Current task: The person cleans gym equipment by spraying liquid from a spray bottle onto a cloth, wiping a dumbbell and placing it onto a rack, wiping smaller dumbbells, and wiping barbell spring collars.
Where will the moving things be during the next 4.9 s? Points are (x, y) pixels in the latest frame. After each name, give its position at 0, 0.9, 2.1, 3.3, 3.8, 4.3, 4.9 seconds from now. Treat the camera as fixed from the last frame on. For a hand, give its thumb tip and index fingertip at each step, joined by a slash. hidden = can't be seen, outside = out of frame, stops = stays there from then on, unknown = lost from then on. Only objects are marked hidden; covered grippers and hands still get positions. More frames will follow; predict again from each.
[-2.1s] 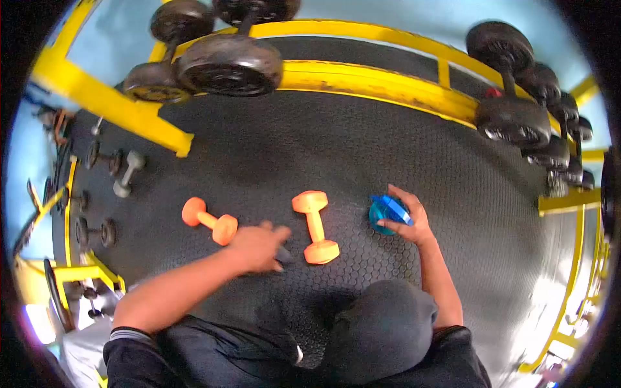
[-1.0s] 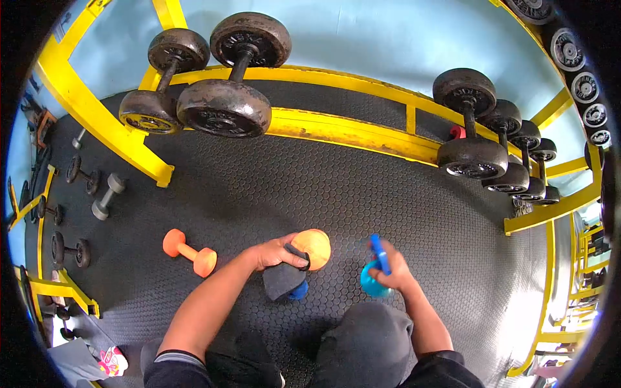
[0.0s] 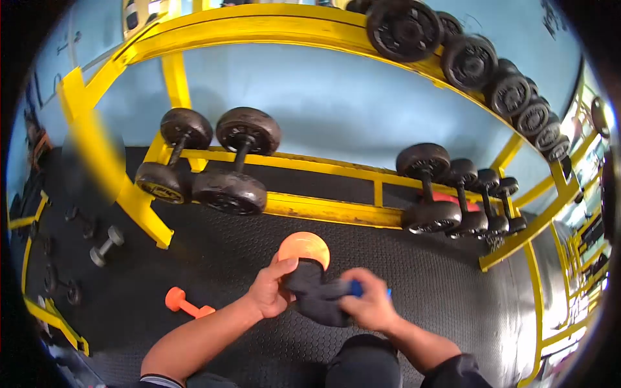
orange dumbbell: (301, 264) (310, 276) (288, 278) (317, 237) (323, 247) (322, 273) (318, 237)
blue and gray cloth: (320, 294) (341, 261) (298, 248) hidden (319, 294) (325, 307) (360, 251)
left hand: (293, 257)/(307, 254) (322, 302)/(324, 263) (288, 243)/(321, 246) (335, 254)/(304, 190) (334, 274)/(330, 210) (345, 280)/(347, 219) (327, 217)/(303, 175)
right hand: (345, 295)/(348, 280) (332, 237)/(336, 218) (315, 309)/(297, 295) (289, 271)/(311, 229) (301, 270)/(320, 233) (321, 282)/(314, 248) (360, 239)/(358, 226)

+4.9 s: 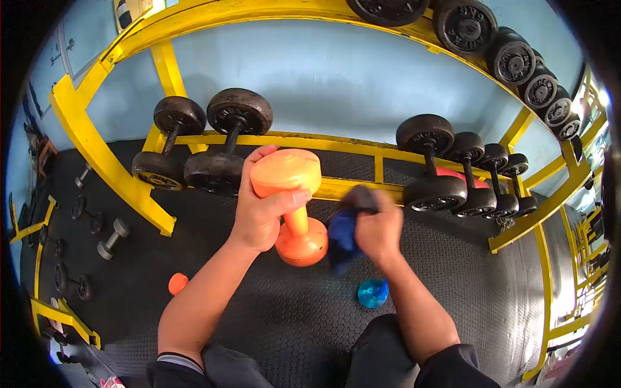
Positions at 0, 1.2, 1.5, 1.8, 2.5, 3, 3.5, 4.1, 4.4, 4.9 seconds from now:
orange dumbbell: (295, 213) (238, 189) (244, 196) (254, 217) (206, 249) (178, 229) (172, 231) stops
orange dumbbell: (180, 286) (180, 286) (180, 286) (180, 286) (180, 286) (180, 286) (180, 286) (180, 286) (180, 286) (229, 282)
blue and gray cloth: (347, 229) (285, 242) (260, 275) (294, 229) (285, 283) (273, 284) (269, 274) (279, 279) (281, 278) (279, 249)
left hand: (299, 191)/(277, 149) (158, 165)/(215, 134) (198, 179)/(220, 148) (250, 191)/(236, 170) (224, 226)/(204, 220) (194, 221)/(173, 210) (187, 233)/(168, 216) (180, 250)/(167, 237) (185, 266)/(178, 248) (237, 299)/(232, 291)
right hand: (347, 216)/(346, 202) (302, 236)/(299, 208) (283, 248)/(271, 247) (286, 241)/(296, 217) (296, 297)/(298, 278) (280, 298)/(285, 280) (272, 290)/(279, 272) (289, 292)/(289, 273) (292, 292)/(292, 273) (287, 270)/(284, 248)

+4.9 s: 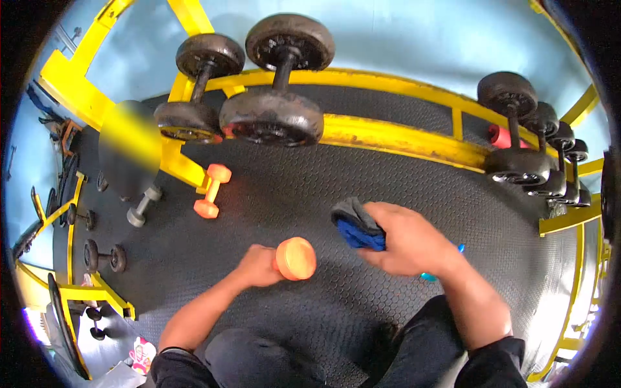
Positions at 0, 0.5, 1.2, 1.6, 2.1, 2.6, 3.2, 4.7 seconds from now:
orange dumbbell: (283, 261) (354, 238) (362, 252) (334, 216) (369, 249) (377, 270) (367, 243) outside
blue and gray cloth: (358, 226) (405, 229) (414, 221) (389, 249) (419, 218) (392, 223) (398, 229) (408, 314)
left hand: (288, 273)/(282, 262) (372, 246)/(366, 221) (366, 254)/(364, 233) (350, 215)/(338, 181) (383, 254)/(383, 203) (395, 220)/(392, 192) (375, 196)/(350, 161) (390, 360)/(457, 264)
right hand: (368, 255)/(364, 224) (395, 211)/(381, 196) (409, 191)/(376, 205) (386, 265)/(386, 219) (422, 215)/(424, 198) (380, 228)/(367, 209) (390, 243)/(390, 198) (395, 288)/(397, 257)

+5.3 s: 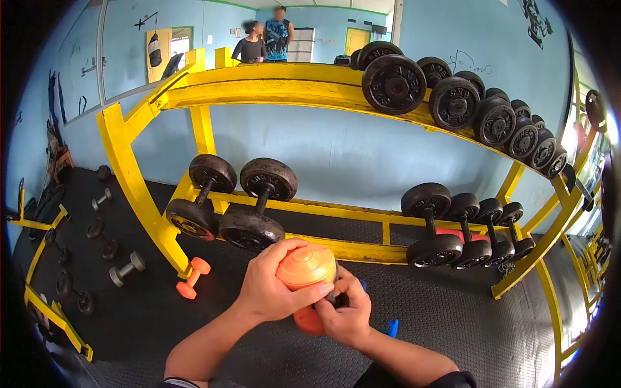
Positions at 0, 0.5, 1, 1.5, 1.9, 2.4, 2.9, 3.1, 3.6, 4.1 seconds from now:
orange dumbbell: (309, 286) (315, 270) (327, 290) (260, 222) (293, 245) (292, 234) (239, 302) (218, 289) (209, 285) (207, 281)
blue and gray cloth: (342, 296) (342, 323) (341, 357) (354, 283) (320, 281) (328, 319) (303, 338) (305, 339) (298, 331) (299, 333)
left hand: (323, 294)/(307, 247) (340, 286)/(313, 239) (293, 230)/(338, 217) (239, 197)/(226, 174) (283, 211)/(260, 187) (311, 245)/(283, 212) (264, 292)/(254, 275) (243, 282)/(225, 264) (229, 277)/(220, 260) (212, 276)/(212, 259)
right hand: (315, 296)/(332, 295) (316, 289)/(326, 276) (360, 310)/(288, 330) (361, 274)/(348, 261) (332, 260)/(319, 250) (320, 280)/(315, 271) (304, 344)/(309, 333) (309, 342)/(316, 334) (298, 334)/(307, 325) (303, 336)/(309, 326)

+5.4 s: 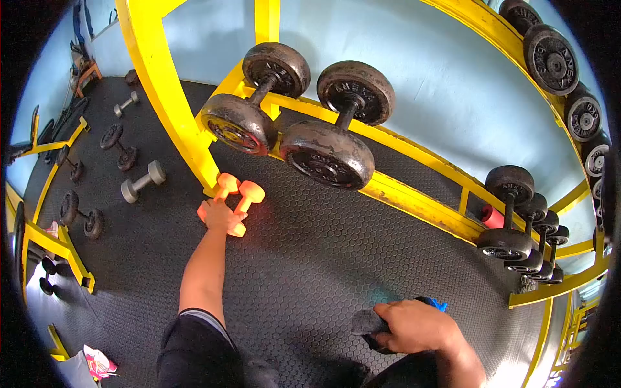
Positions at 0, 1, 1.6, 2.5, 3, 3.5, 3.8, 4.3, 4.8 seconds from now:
blue spray bottle: (437, 307) (437, 307) (437, 307) (460, 371) hidden hidden hidden hidden (556, 326)
blue and gray cloth: (371, 328) (378, 261) (329, 313) outside hidden hidden hidden hidden hidden
left hand: (243, 217)/(220, 203) (301, 252)/(292, 210) (352, 311)/(345, 282) outside unknown
right hand: (380, 337)/(386, 323) (379, 273)/(386, 256) (441, 326)/(457, 312) outside/(478, 372) unknown

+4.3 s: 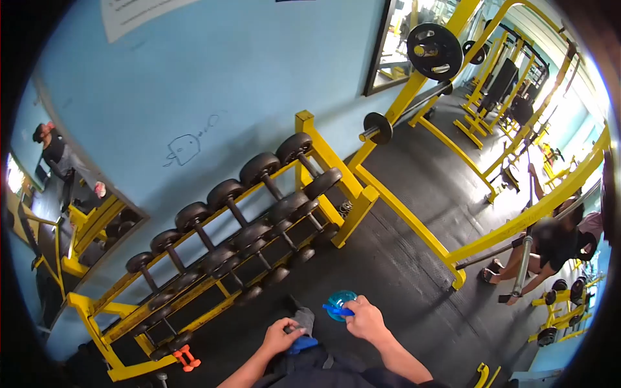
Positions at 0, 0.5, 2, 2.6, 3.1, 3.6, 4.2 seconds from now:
blue spray bottle: (341, 307) (333, 275) (339, 242) (321, 264) (315, 272) stops
blue and gray cloth: (302, 330) (299, 299) (362, 269) (373, 249) (341, 295) (294, 378) (302, 346)
left hand: (304, 332)/(296, 328) (297, 304)/(289, 295) (323, 264)/(323, 264) (356, 210)/(372, 222) (300, 290)/(307, 291) (257, 369)/(268, 367) (289, 354)/(287, 347)
right hand: (348, 318)/(346, 309) (335, 282)/(335, 276) (331, 252)/(326, 253) (403, 253)/(395, 253) (364, 283)/(364, 281) (311, 386)/(322, 380) (303, 339)/(301, 336)

